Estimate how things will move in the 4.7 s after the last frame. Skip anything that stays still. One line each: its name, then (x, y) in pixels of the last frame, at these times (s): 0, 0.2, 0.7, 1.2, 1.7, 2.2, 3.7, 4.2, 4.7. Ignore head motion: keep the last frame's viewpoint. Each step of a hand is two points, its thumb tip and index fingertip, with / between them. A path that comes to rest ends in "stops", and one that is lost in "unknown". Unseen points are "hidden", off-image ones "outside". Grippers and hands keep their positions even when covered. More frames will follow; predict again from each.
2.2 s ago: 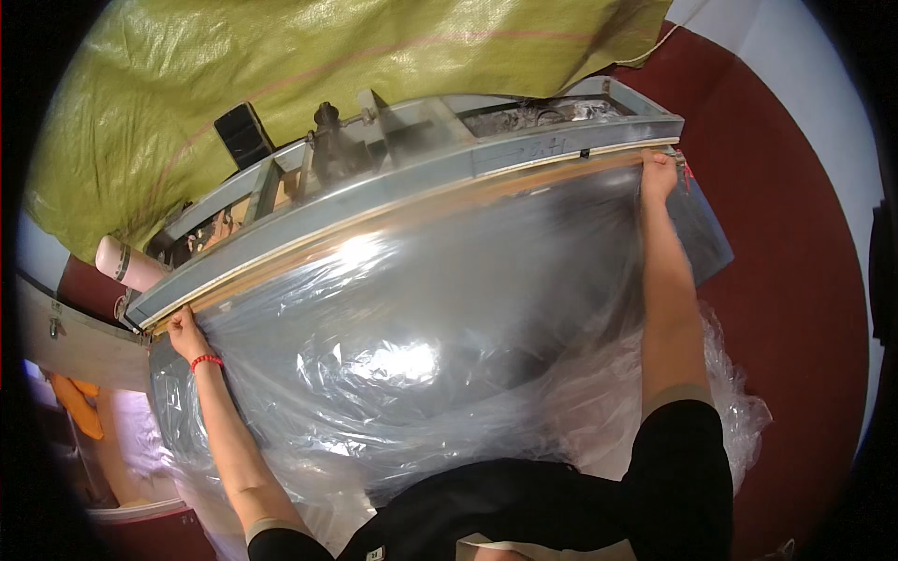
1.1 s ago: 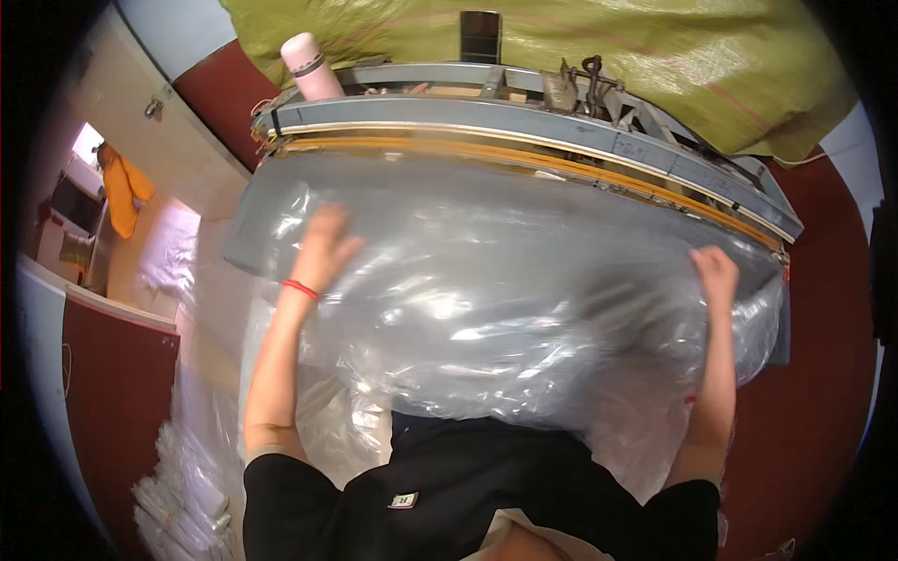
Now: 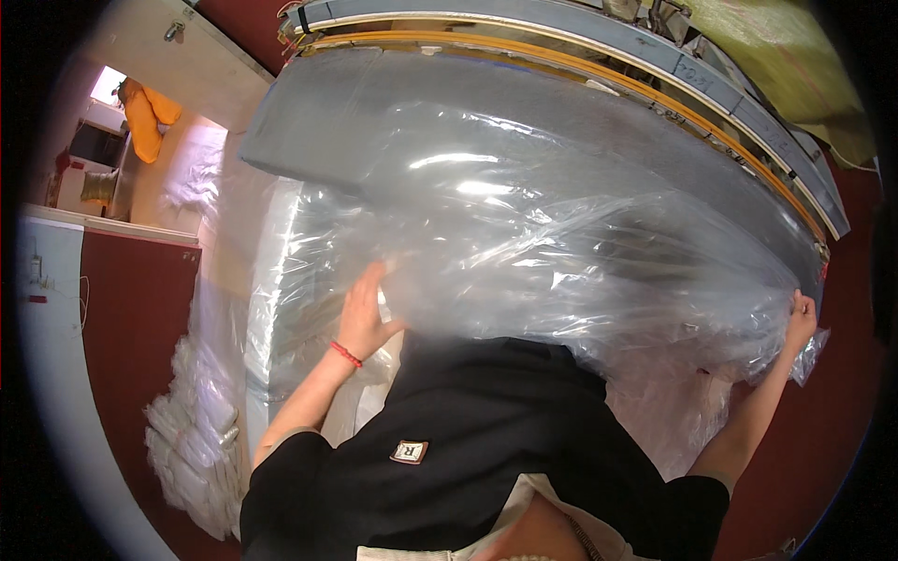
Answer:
clear plastic sheet: (561, 259) (554, 253) (531, 238) (552, 233) (566, 238) (596, 216) (554, 239) (536, 224) (535, 243)
left hand: (404, 325)/(386, 267) (393, 302)/(385, 277) (350, 142)/(348, 147) (386, 120)/(385, 121) (401, 102)/(396, 98) (355, 43)/(361, 49) (437, 72)/(430, 64) (481, 107)/(477, 105) (498, 153)/(497, 142)
right hand: (800, 291)/(798, 301) (801, 292)/(800, 300) (801, 293)/(799, 304) (801, 294)/(799, 306) (801, 293)/(799, 305) (818, 262)/(815, 262) (801, 353)/(796, 361) (605, 92)/(603, 87) (540, 76)/(540, 82)

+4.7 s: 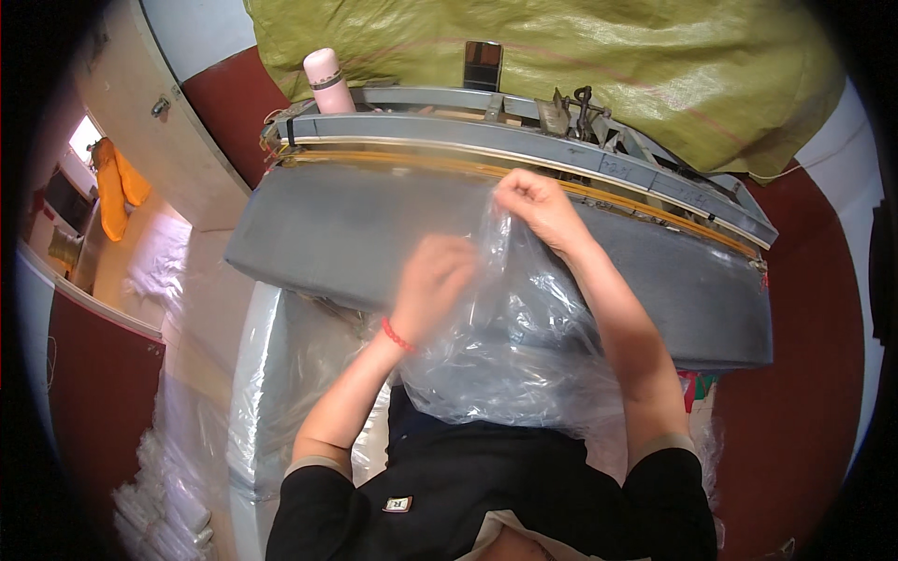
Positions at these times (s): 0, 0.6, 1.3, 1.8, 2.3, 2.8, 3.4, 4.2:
clear plastic sheet: (505, 330) (555, 343) (479, 314) (544, 309) (561, 337) (585, 338) (547, 310) (503, 307)
left hand: (469, 262)/(468, 254) (275, 340)/(278, 336) (275, 210)/(258, 195) (290, 176)/(284, 171) (636, 439)/(644, 425) (578, 374)/(577, 369) (387, 307)/(410, 280) (355, 256)/(351, 223)
right hand: (497, 197)/(497, 202) (773, 258)/(765, 256) (764, 311)/(761, 318) (754, 298)/(755, 303) stops

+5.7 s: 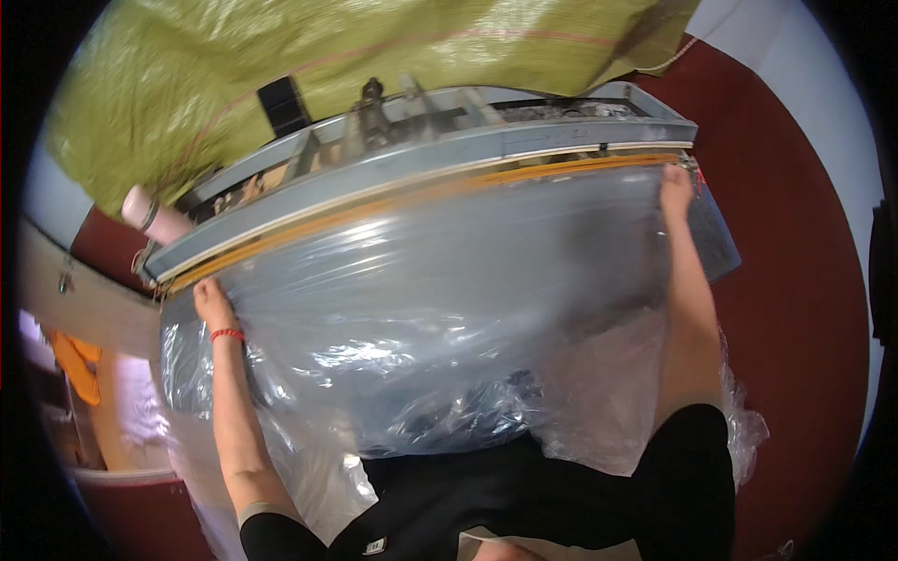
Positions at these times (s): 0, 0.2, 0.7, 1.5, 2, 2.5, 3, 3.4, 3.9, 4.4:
clear plastic sheet: (442, 323) (441, 314) (434, 317) (434, 328) (487, 336) (495, 344) (452, 334) (473, 326) (459, 335) (434, 315)
left hand: (209, 277)/(214, 279) (211, 261)/(214, 269) (206, 266)/(206, 267) (266, 372)/(248, 343) (269, 377)/(259, 360) (433, 435)/(424, 419) (262, 310)/(261, 313) (267, 329)/(264, 299) (261, 294)/(253, 296) (208, 265)/(214, 271)
right hand: (673, 165)/(675, 166) (658, 157)/(660, 162) (675, 162)/(678, 161) (611, 198)/(613, 201) (694, 221)/(701, 227) (692, 219)/(699, 227) (692, 220)/(698, 227) (693, 220)/(699, 229) (693, 219)/(699, 227) (648, 163)/(649, 165)

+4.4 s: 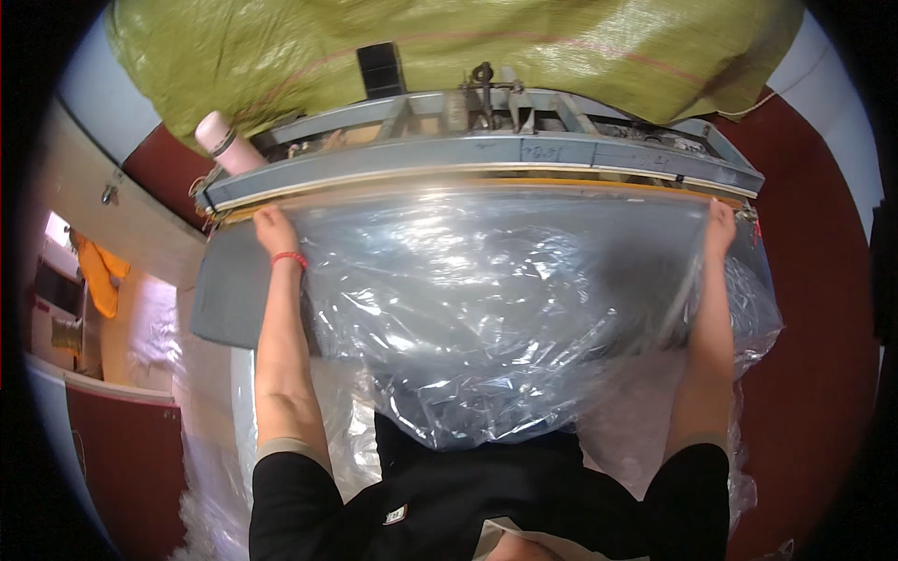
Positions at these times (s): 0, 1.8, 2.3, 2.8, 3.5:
clear plastic sheet: (491, 302) (632, 386) (699, 487) (800, 478) (800, 478)
left hand: (275, 203)/(279, 209) (561, 398)/(565, 380) (467, 376)/(475, 361) (399, 385)/(400, 371) (252, 422)/(252, 422)
right hand: (717, 204)/(717, 207) (669, 480)/(670, 476) unknown

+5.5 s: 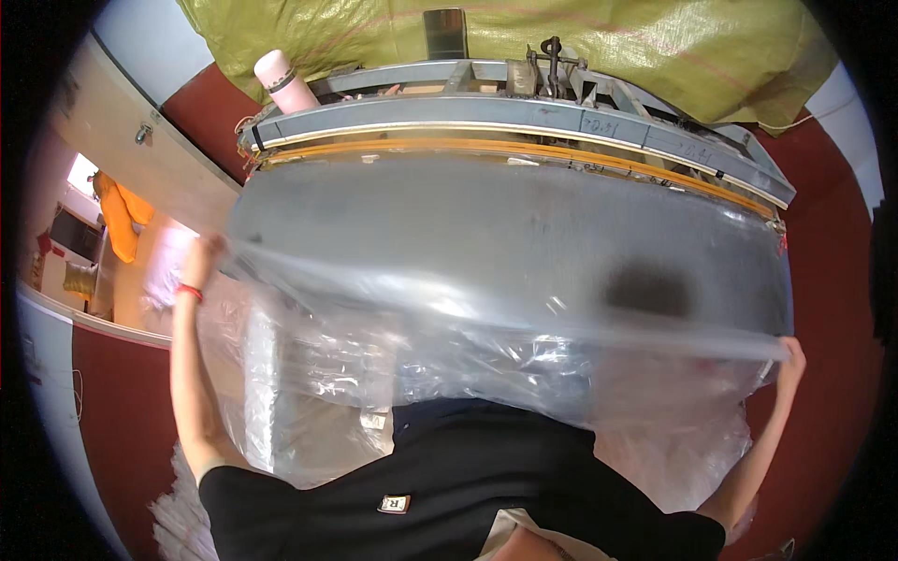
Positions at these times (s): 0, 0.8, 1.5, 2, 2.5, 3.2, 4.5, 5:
clear plastic sheet: (477, 337) (525, 270) (522, 276) (511, 287) (459, 300) (361, 328) (555, 302) (584, 318)
left hand: (215, 244)/(221, 244) (285, 194)/(274, 182) (231, 209)/(229, 211) (245, 214)/(237, 206) (228, 280)/(219, 272) (273, 513)/(275, 515) (294, 167)/(303, 153) (389, 197)/(396, 190)
right hand: (786, 345)/(782, 344) (754, 254)/(755, 232) (746, 287)/(771, 278) (714, 268)/(730, 245) (737, 242)/(749, 235) (716, 179)/(729, 158) (792, 322)/(794, 325) (766, 333)/(761, 343)

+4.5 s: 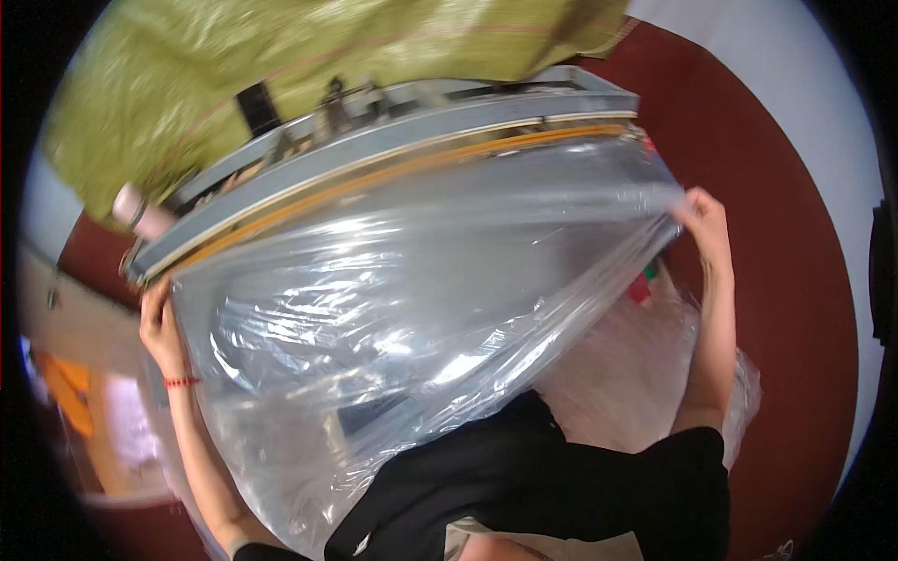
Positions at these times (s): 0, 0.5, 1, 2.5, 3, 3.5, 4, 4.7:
clear plastic sheet: (400, 323) (463, 315) (461, 290) (339, 353) (343, 354) (385, 317) (411, 285) (407, 294)
left hand: (163, 298)/(164, 283) (253, 288)/(256, 279) (242, 288)/(245, 279) (170, 331)/(171, 326) (203, 320)/(191, 313) (183, 289)/(182, 289) (175, 277)/(178, 282) (173, 281)/(174, 280)
right hand: (676, 212)/(679, 213) (662, 233)/(662, 244) (654, 202)/(665, 210) (634, 172)/(637, 170) (688, 176)/(689, 172) (700, 185)/(701, 183) (618, 135)/(617, 137) (627, 131)/(624, 134)

